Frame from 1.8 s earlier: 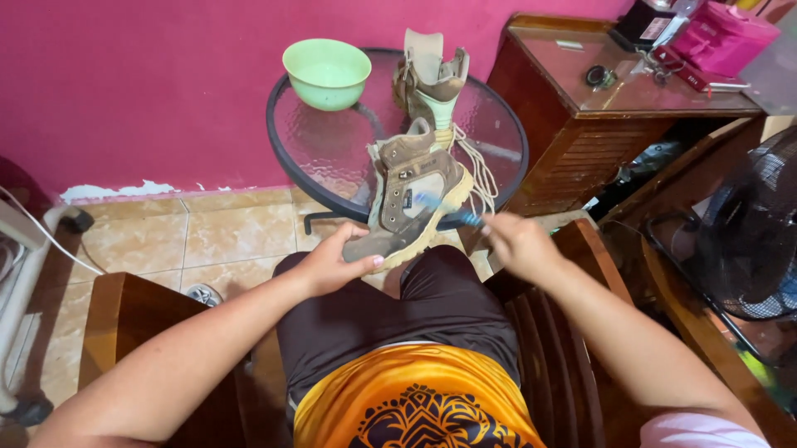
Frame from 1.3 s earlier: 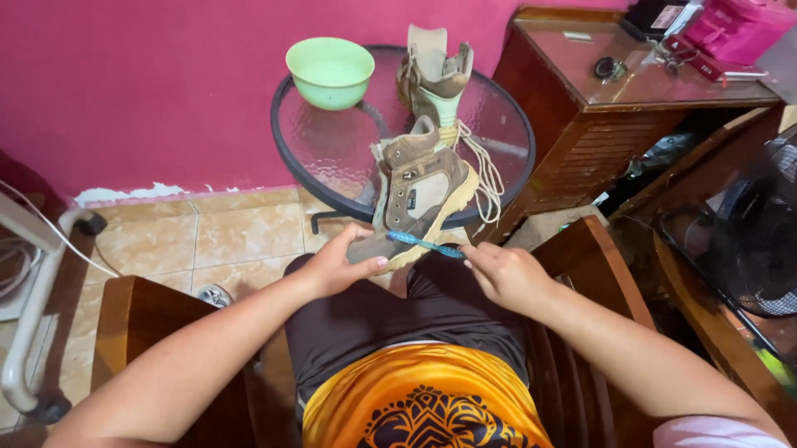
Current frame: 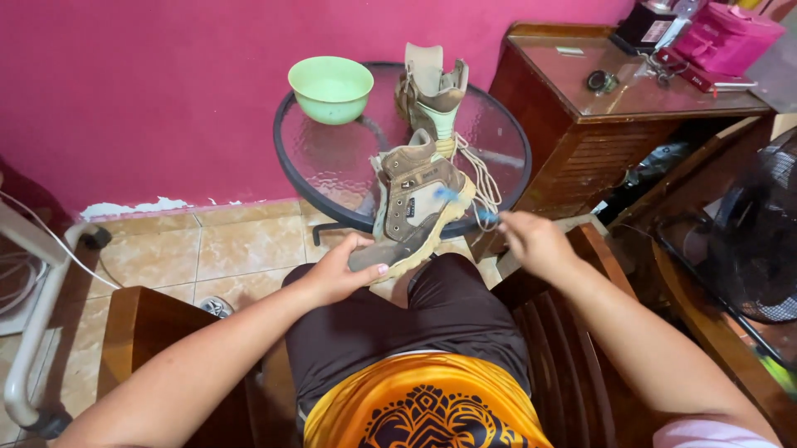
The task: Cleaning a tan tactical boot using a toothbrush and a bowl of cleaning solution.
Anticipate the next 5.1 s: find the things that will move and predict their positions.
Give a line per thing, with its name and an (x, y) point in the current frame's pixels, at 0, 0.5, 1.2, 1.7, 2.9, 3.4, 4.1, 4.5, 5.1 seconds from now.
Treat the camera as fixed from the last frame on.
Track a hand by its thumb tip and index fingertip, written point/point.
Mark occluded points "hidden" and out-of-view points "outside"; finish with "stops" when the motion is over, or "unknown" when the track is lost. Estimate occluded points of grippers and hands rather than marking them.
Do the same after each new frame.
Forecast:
blue toothbrush: (472, 208) (461, 220) (483, 196) (483, 198) (480, 193) (465, 204) (429, 247) (435, 236) (473, 184)
left hand: (387, 269)/(375, 243) (388, 270)/(374, 244) (390, 272)/(375, 244) (389, 272)/(376, 244) (388, 271)/(375, 242) (397, 279)/(378, 245) (404, 289)/(382, 249) (404, 290)/(383, 247) (399, 283)/(377, 248)
right hand: (502, 230)/(496, 219) (499, 238)/(488, 229) (505, 224)/(499, 214) (509, 221)/(501, 212) (504, 223)/(497, 215) (503, 234)/(491, 213) (485, 260)/(454, 250) (496, 250)/(467, 241) (504, 225)/(488, 204)

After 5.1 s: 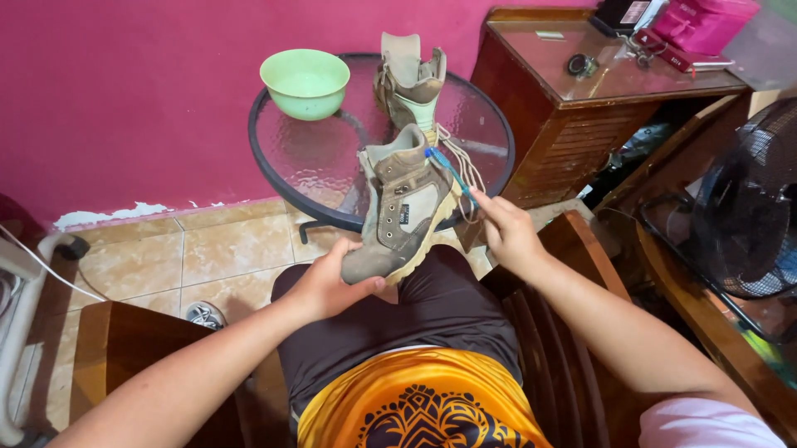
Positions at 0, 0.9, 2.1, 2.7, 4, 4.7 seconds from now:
blue toothbrush: (455, 175) (463, 175) (468, 182) (460, 183) (434, 219) (397, 268)
left hand: (384, 282)/(360, 247) (382, 287)/(362, 247) (376, 277)/(360, 245) (369, 263)/(360, 247) (370, 268)/(357, 247) (383, 291)/(362, 254)
right hand: (488, 216)/(471, 196) (485, 211)/(472, 188) (497, 216)/(483, 194) (497, 217)/(480, 198) (489, 245)/(460, 228) (462, 289)/(433, 277)

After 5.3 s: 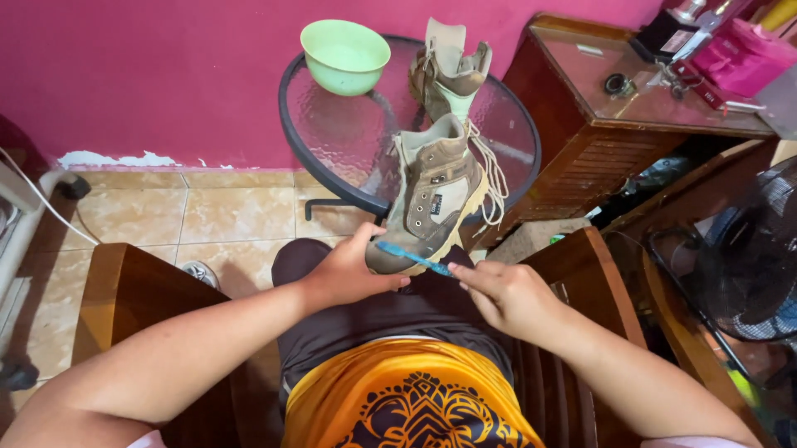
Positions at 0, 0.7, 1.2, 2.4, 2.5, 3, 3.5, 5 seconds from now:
blue toothbrush: (415, 259) (409, 273) (421, 254) (450, 236) (427, 260) (426, 251) (408, 269) (418, 248)
right hand: (467, 286)/(454, 278) (461, 294)/(447, 285) (476, 275)/(458, 263) (501, 257)/(483, 249) (481, 285)/(465, 274) (477, 279)/(462, 266) (461, 298)/(444, 287) (473, 278)/(453, 262)

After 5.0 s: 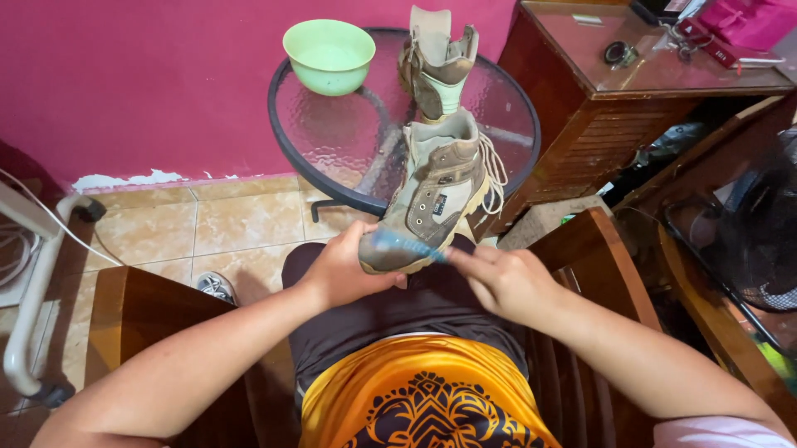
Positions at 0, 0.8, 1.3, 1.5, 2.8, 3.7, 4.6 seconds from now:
tan tactical boot: (431, 197) (433, 197) (421, 193) (419, 192) (413, 194) stops
blue toothbrush: (412, 246) (413, 255) (434, 237) (417, 267) (475, 192) (492, 168) (473, 188)
left hand: (404, 281)/(378, 228) (407, 283)/(378, 232) (401, 274)/(373, 233) (402, 279)/(374, 237) (394, 271)/(374, 243) stops
right hand: (470, 272)/(449, 258) (464, 282)/(452, 269) (488, 260)/(476, 255) (475, 287)/(457, 278) (514, 217)/(510, 217) (522, 203)/(517, 192) (509, 220)/(500, 212)

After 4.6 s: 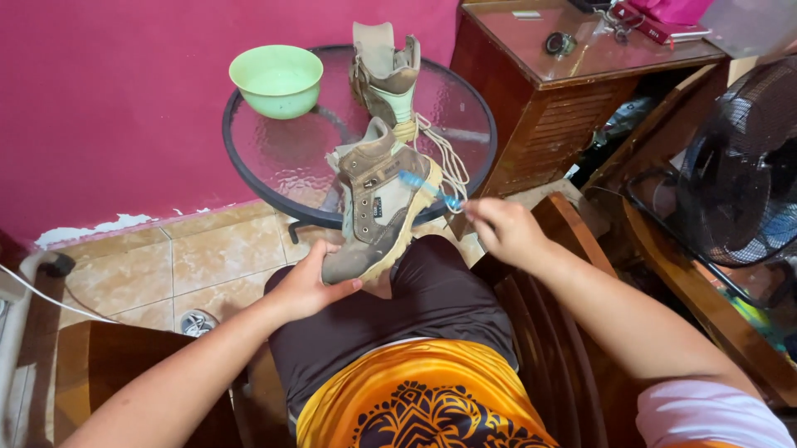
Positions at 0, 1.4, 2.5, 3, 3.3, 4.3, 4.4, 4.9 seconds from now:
blue toothbrush: (433, 192) (451, 173) (438, 185) (450, 173) (436, 185) (439, 186) (437, 190) (446, 176)
right hand: (472, 218)/(463, 212) (480, 198)/(472, 191) (472, 213)/(466, 205) (480, 202)/(473, 194) (471, 212)/(465, 204) (472, 216)/(465, 209) (471, 216)/(463, 209) (474, 207)/(465, 204)

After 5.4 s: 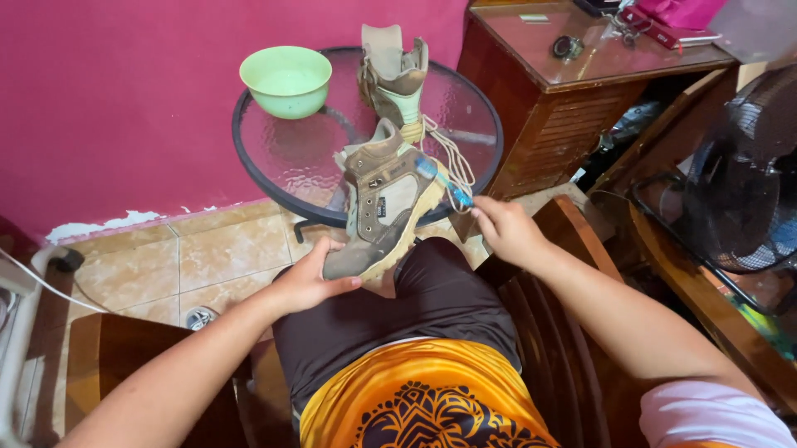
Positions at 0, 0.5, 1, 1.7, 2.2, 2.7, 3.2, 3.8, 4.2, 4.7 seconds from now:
blue toothbrush: (447, 184) (437, 191) (455, 175) (443, 188) (441, 180) (441, 168) (442, 163) (436, 181) (443, 173) (444, 172)
right hand: (475, 215)/(468, 205) (474, 216)/(465, 204) (484, 202)/(474, 192) (476, 212)/(468, 201) (471, 204)/(459, 200) (467, 181)/(456, 180) (468, 181)/(462, 180) (468, 196)/(459, 190) (468, 189)/(468, 203) (469, 188)/(471, 204)

